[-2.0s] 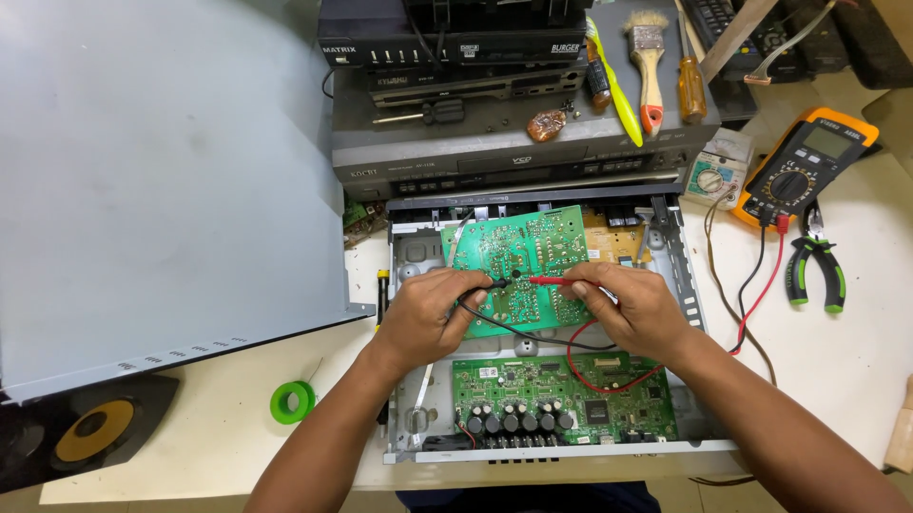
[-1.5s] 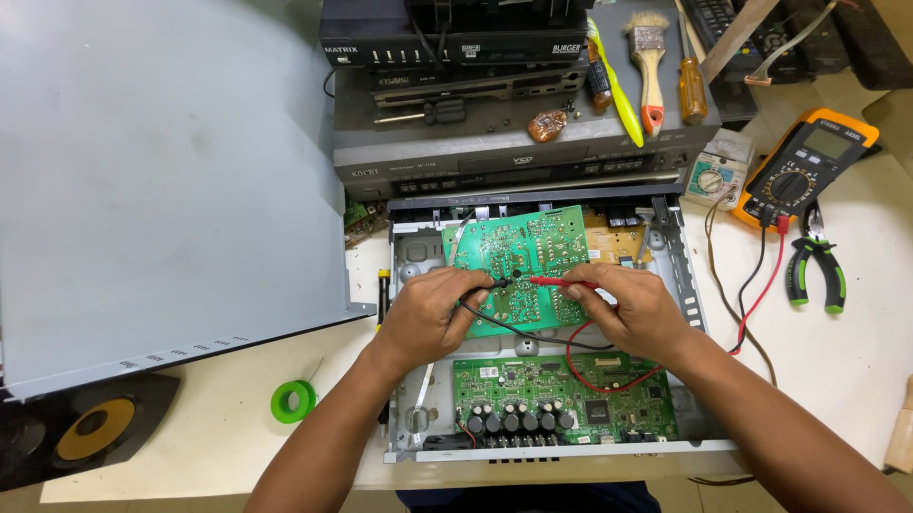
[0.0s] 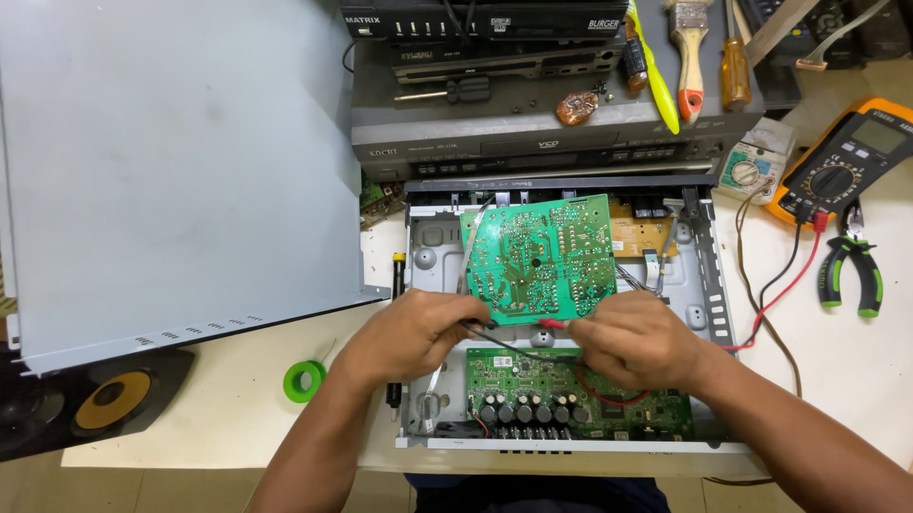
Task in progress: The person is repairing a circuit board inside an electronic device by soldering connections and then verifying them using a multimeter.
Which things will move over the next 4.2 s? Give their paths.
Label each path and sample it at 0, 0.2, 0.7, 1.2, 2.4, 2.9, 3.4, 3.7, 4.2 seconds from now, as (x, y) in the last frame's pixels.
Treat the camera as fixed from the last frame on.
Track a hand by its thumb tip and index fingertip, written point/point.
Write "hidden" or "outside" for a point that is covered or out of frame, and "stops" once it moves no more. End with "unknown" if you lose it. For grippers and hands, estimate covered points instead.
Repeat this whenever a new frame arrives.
red multimeter probe: (561, 326) (626, 241) (631, 213) (643, 208) (562, 291) (553, 287) stops
black multimeter probe: (482, 323) (483, 323) (498, 331) (509, 330) (495, 288) stops
green circuit board with solder joints: (539, 259) (539, 259) (545, 262) (560, 267) (570, 267) stops
left hand: (479, 326)/(485, 329) (490, 328)/(490, 329) (498, 334)/(502, 334) (502, 335)/(513, 332) (483, 305)/(496, 297) (475, 300)/(490, 296) (475, 296)/(489, 295) (478, 296)/(486, 297) (493, 302)/(495, 293)
right hand: (582, 333)/(568, 335) (646, 258)/(629, 266) (618, 256)/(624, 226) (630, 244)/(638, 223) (592, 301)/(570, 296) (583, 303)/(564, 294) stops

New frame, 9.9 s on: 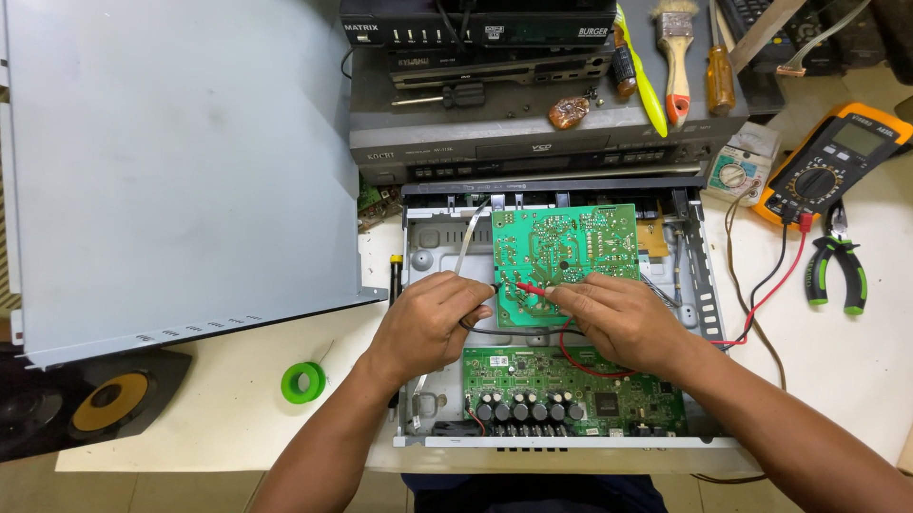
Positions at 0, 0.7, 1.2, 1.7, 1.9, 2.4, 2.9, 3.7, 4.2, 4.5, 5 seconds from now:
red multimeter probe: (542, 292) (554, 287) (558, 290) (562, 283) (561, 282) (549, 292) (553, 291) (553, 292) (554, 300) stops

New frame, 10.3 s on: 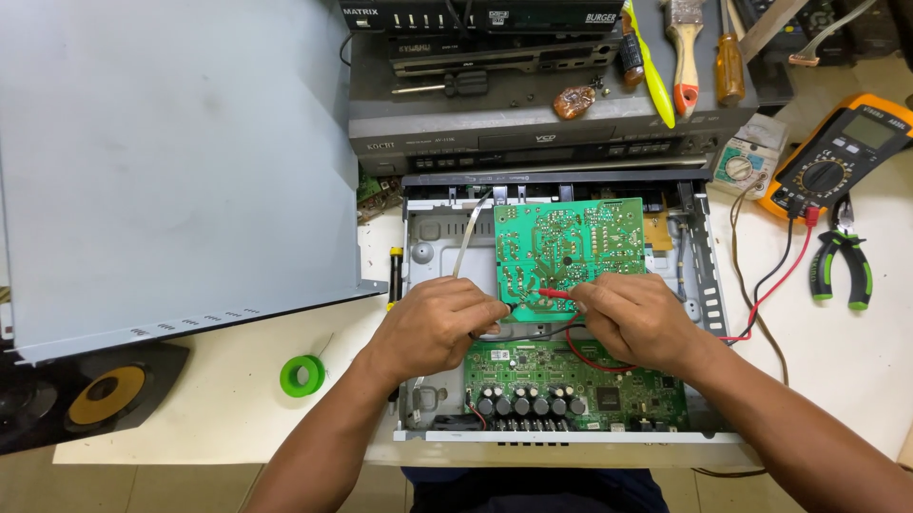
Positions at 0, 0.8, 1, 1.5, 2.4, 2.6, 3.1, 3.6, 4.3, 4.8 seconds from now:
black multimeter probe: (509, 306) (513, 313) (514, 312) (513, 310) (505, 307) (499, 295) stops
left hand: (499, 321)/(503, 316) (499, 327)/(504, 323) (500, 328)/(507, 322) (500, 326)/(505, 321) (494, 321)/(500, 314) (489, 311)/(495, 306) stops

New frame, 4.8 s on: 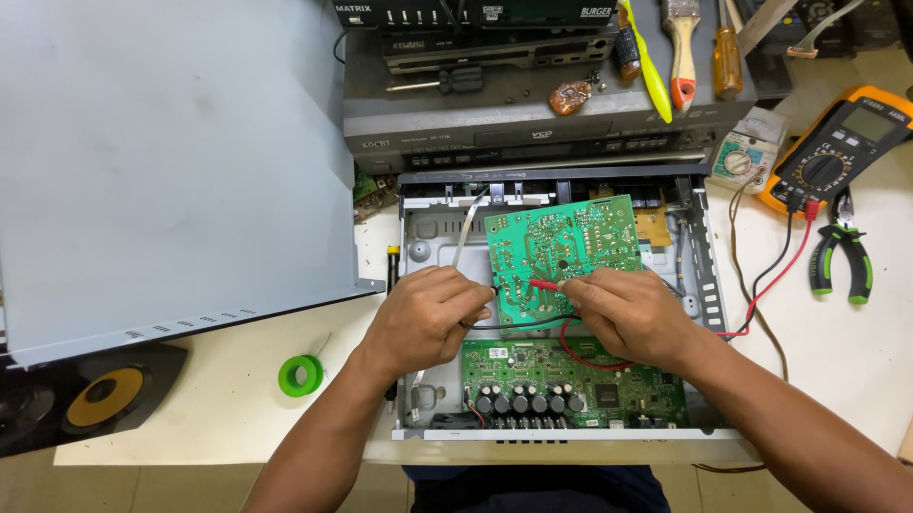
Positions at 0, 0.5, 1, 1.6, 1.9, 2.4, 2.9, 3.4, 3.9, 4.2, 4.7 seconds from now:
red multimeter probe: (553, 286) (553, 286) (555, 287) (555, 288) (556, 288) (541, 290) (540, 288) (541, 290) (581, 287) stops
black multimeter probe: (494, 291) (495, 290) (496, 291) (494, 294) (493, 293) (493, 294) (493, 294) (494, 293) (522, 302) (527, 299) (529, 298)
left hand: (488, 306)/(494, 299) (486, 308)/(492, 301) (488, 308)/(494, 303) (488, 308)/(491, 304) (485, 307)/(485, 310) (486, 307)/(490, 306) (487, 306)/(490, 305) (488, 304)/(493, 303) (508, 319)/(517, 312) (514, 322)/(524, 309) (510, 316)/(524, 306)
right hand: (582, 296)/(564, 296) (582, 294)/(563, 295) (583, 295)/(563, 294) (583, 293)/(566, 291) (582, 296)/(564, 295) (571, 299)/(553, 298) (567, 300)/(551, 297) (567, 300)/(553, 297) (605, 290)/(586, 296) stops

